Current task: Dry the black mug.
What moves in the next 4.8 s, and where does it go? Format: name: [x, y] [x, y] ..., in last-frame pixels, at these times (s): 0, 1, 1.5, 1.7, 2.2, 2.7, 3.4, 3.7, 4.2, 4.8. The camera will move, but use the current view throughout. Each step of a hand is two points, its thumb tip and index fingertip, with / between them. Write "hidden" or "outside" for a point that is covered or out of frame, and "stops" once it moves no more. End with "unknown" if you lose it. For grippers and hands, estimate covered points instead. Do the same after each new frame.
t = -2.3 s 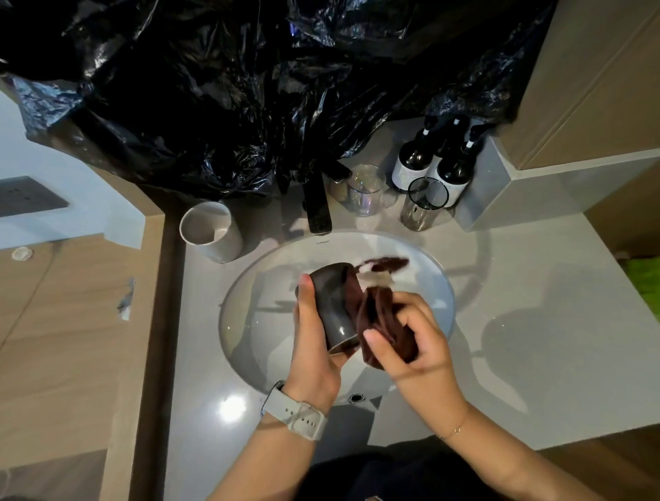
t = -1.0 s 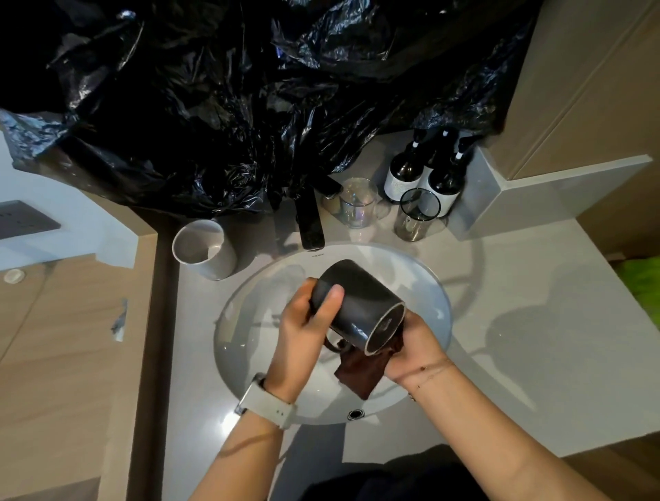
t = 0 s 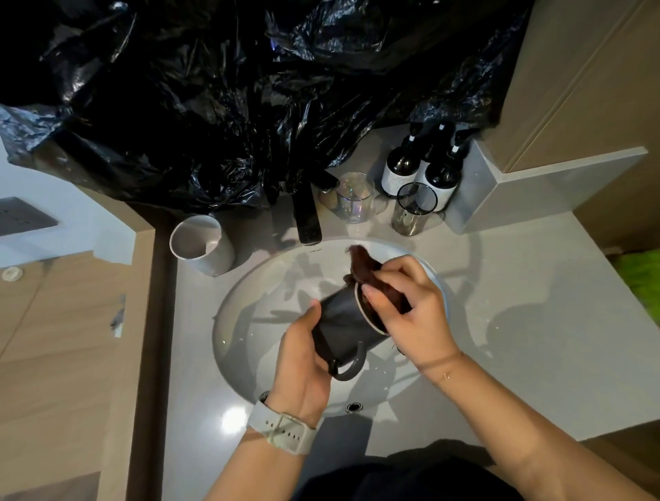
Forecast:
black mug: [346, 324] [343, 322] [347, 334] [330, 356] [325, 337] [322, 306] [340, 308] [327, 312] [339, 314] [330, 312]
brown cloth: [375, 285] [363, 281] [381, 276] [342, 331] [351, 321] [353, 323] [368, 346] [362, 299] [363, 370] [376, 344]
left hand: [320, 303]/[343, 305] [324, 300]/[333, 298] [313, 317]/[329, 315] [309, 322]/[330, 320] [309, 306]/[327, 314] [315, 292]/[331, 297] [340, 299]/[344, 309] [318, 291]/[332, 289] [340, 312]/[329, 332] [295, 306]/[314, 298]
right hand: [365, 285]/[366, 281] [358, 297]/[351, 284] [389, 276]/[378, 279] [364, 355]/[364, 362] [335, 325]/[349, 277] [335, 311]/[351, 289] [361, 279]/[335, 294] [340, 302]/[353, 274] [351, 309]/[328, 322] [384, 309]/[364, 314]

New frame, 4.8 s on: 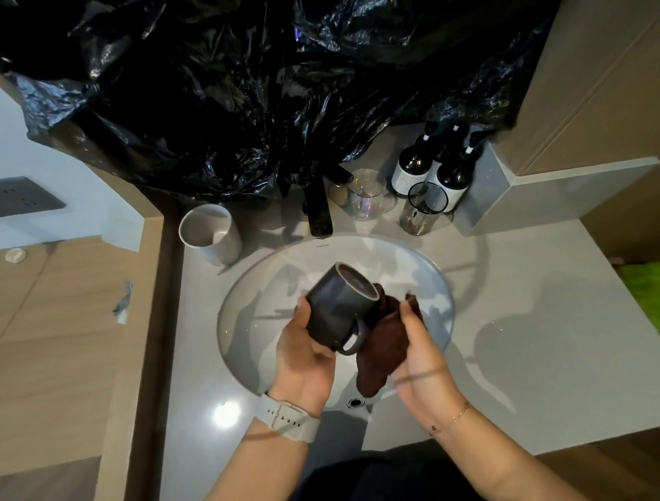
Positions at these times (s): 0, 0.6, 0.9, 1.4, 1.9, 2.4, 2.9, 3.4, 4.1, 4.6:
black mug: [339, 306] [351, 300] [352, 299] [349, 302] [346, 300] [358, 286] [362, 305] [349, 287] [362, 320] [356, 316]
brown cloth: [385, 339] [393, 330] [380, 358] [380, 349] [382, 339] [405, 299] [382, 340] [399, 303] [383, 303] [385, 325]
left hand: [305, 298]/[323, 292] [335, 301]/[340, 287] [328, 299]/[342, 291] [327, 305]/[341, 295] [324, 296]/[346, 292] [362, 304]/[348, 312] [367, 301]/[353, 283] [312, 280]/[307, 306] [351, 303]/[332, 324] [354, 314]/[337, 331]
right hand: [394, 304]/[373, 309] [374, 327]/[377, 323] [375, 326]/[364, 322] [374, 313]/[366, 311] [370, 354]/[371, 340] [408, 265]/[391, 256] [381, 301]/[357, 288] [386, 283]/[384, 266] [358, 284]/[377, 285] [371, 304]/[386, 312]

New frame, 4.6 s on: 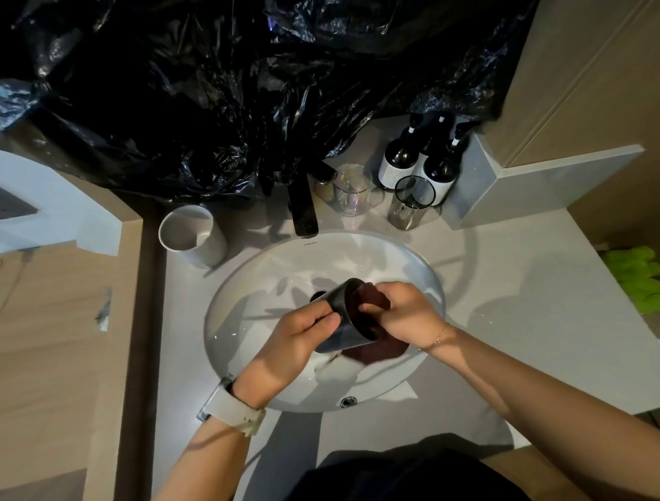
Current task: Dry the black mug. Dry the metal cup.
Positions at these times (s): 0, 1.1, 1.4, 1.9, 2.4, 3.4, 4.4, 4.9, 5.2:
black mug: [343, 318] [156, 287] [155, 292] [161, 294] stops
brown cloth: [374, 324] [307, 304] [319, 305] [405, 291] [486, 253] [456, 275] [399, 271] [396, 295] [409, 306]
smoky gray metallic-looking cup: [410, 202] [410, 202] [410, 202] [410, 202] [410, 202] [355, 289] [366, 307] [362, 321] [375, 319]
left hand: [340, 317]/[323, 335] [152, 313]/[163, 322] [151, 324]/[167, 325] [265, 314]/[264, 293] [428, 238]/[392, 213] [373, 279]/[364, 281] [363, 278]/[357, 298] [366, 275]/[361, 299] [382, 283]/[394, 313]
right hand: [359, 303]/[375, 311] [312, 282]/[309, 289] [324, 284]/[318, 290] [400, 277]/[400, 275] [486, 239]/[483, 238] [466, 257]/[455, 260] [408, 267]/[390, 257] [395, 323]/[391, 276] [397, 334]/[400, 326]

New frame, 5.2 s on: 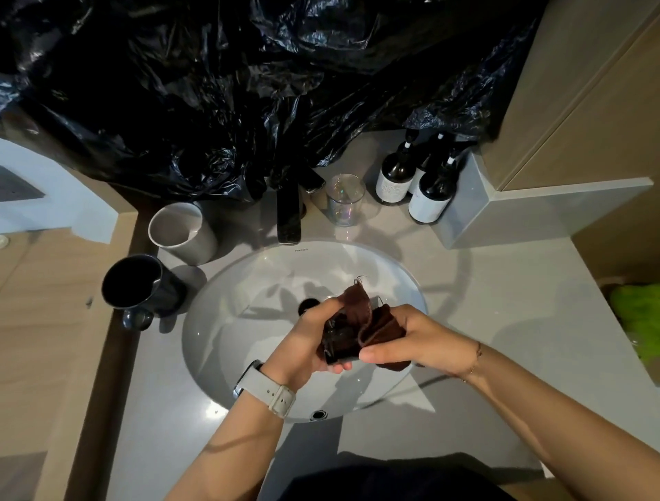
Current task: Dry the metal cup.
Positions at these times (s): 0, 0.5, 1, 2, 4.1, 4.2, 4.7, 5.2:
brown cloth: [375, 325] [394, 328] [364, 340] [388, 342] [381, 346] [408, 323] [366, 338] [384, 317]
smoky gray metallic-looking cup: [344, 335] [361, 333] [357, 321] [360, 340] [392, 303] [396, 297] [383, 303] [380, 303]
left hand: [354, 299]/[367, 330] [353, 290]/[352, 319] [345, 313]/[356, 328] [360, 308]/[348, 319] [364, 262]/[378, 289] [371, 270]/[376, 288] [355, 266]/[390, 296] [351, 269]/[390, 295]
right hand: [361, 353]/[362, 346] [360, 322]/[346, 323] [348, 371]/[358, 361] [361, 323]/[341, 321] [376, 353]/[380, 338] [374, 331]/[377, 317] [361, 348]/[371, 343] [359, 339]/[360, 341]

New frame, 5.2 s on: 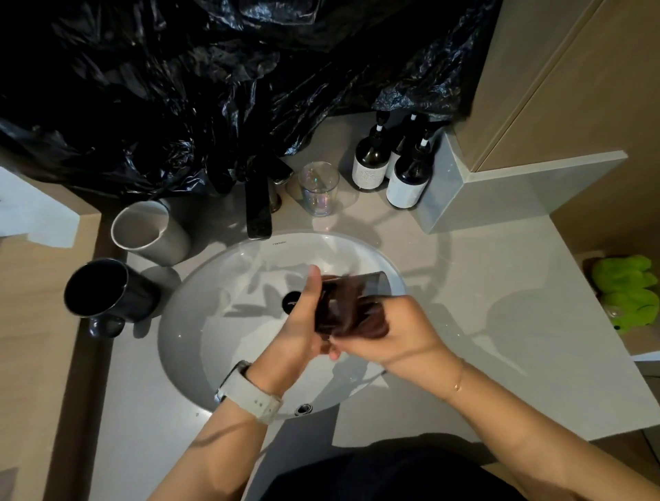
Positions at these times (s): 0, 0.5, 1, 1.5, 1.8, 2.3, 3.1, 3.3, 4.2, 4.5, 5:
brown cloth: [357, 310] [382, 328] [394, 314] [379, 302] [364, 298] [385, 277] [348, 292] [347, 281] [331, 296] [337, 285] [349, 289]
smoky gray metallic-looking cup: [353, 295] [343, 326] [317, 308] [325, 322] [318, 322] [326, 286] [326, 318] [332, 315] [323, 278] [314, 298] [309, 274]
left hand: [321, 262]/[364, 287] [343, 324]/[338, 297] [284, 296]/[300, 303] [299, 311]/[330, 312] [306, 276]/[324, 289] [303, 274]/[319, 270] [310, 292]/[314, 308] [317, 293]/[318, 310] [312, 304]/[333, 287] [295, 300]/[318, 287] [296, 279]/[302, 275]
right hand: [331, 335]/[335, 335] [349, 295]/[341, 315] [382, 303]/[386, 325] [353, 325]/[359, 313] [348, 310]/[328, 294] [390, 242]/[390, 254] [331, 292]/[332, 291] [330, 276]/[333, 279] [328, 300]/[320, 280] [329, 270]/[330, 262] [362, 259]/[333, 255]

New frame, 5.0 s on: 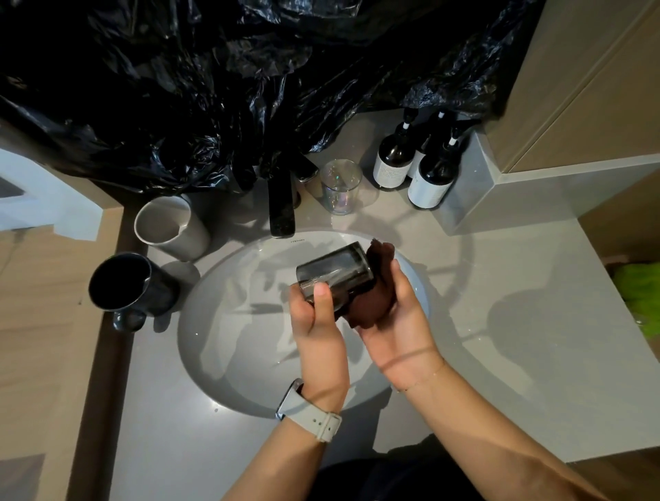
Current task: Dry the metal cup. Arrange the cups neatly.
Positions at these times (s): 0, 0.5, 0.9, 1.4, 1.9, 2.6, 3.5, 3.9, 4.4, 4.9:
brown cloth: [374, 291] [383, 305] [389, 322] [392, 322] [382, 308] [388, 347] [379, 216] [394, 216] stops
smoky gray metallic-looking cup: [335, 275] [346, 293] [348, 301] [354, 297] [348, 292] [360, 305] [315, 270] [326, 284] [459, 312] [512, 301]
left hand: [322, 280]/[327, 275] [346, 289]/[348, 289] [356, 311]/[353, 320] [355, 301]/[347, 322] [345, 278]/[352, 291] [336, 292]/[348, 311] [310, 275]/[308, 291] [328, 293]/[321, 305] [470, 342]/[452, 345] [520, 315]/[506, 295]
right hand: [388, 261]/[357, 255] [361, 298]/[372, 263] [368, 282]/[348, 293] [367, 278]/[343, 295] [365, 274]/[361, 277] [364, 316]/[361, 328] [393, 219]/[397, 198] [419, 233]/[415, 219] [520, 309]/[512, 284] [554, 276]/[540, 252]

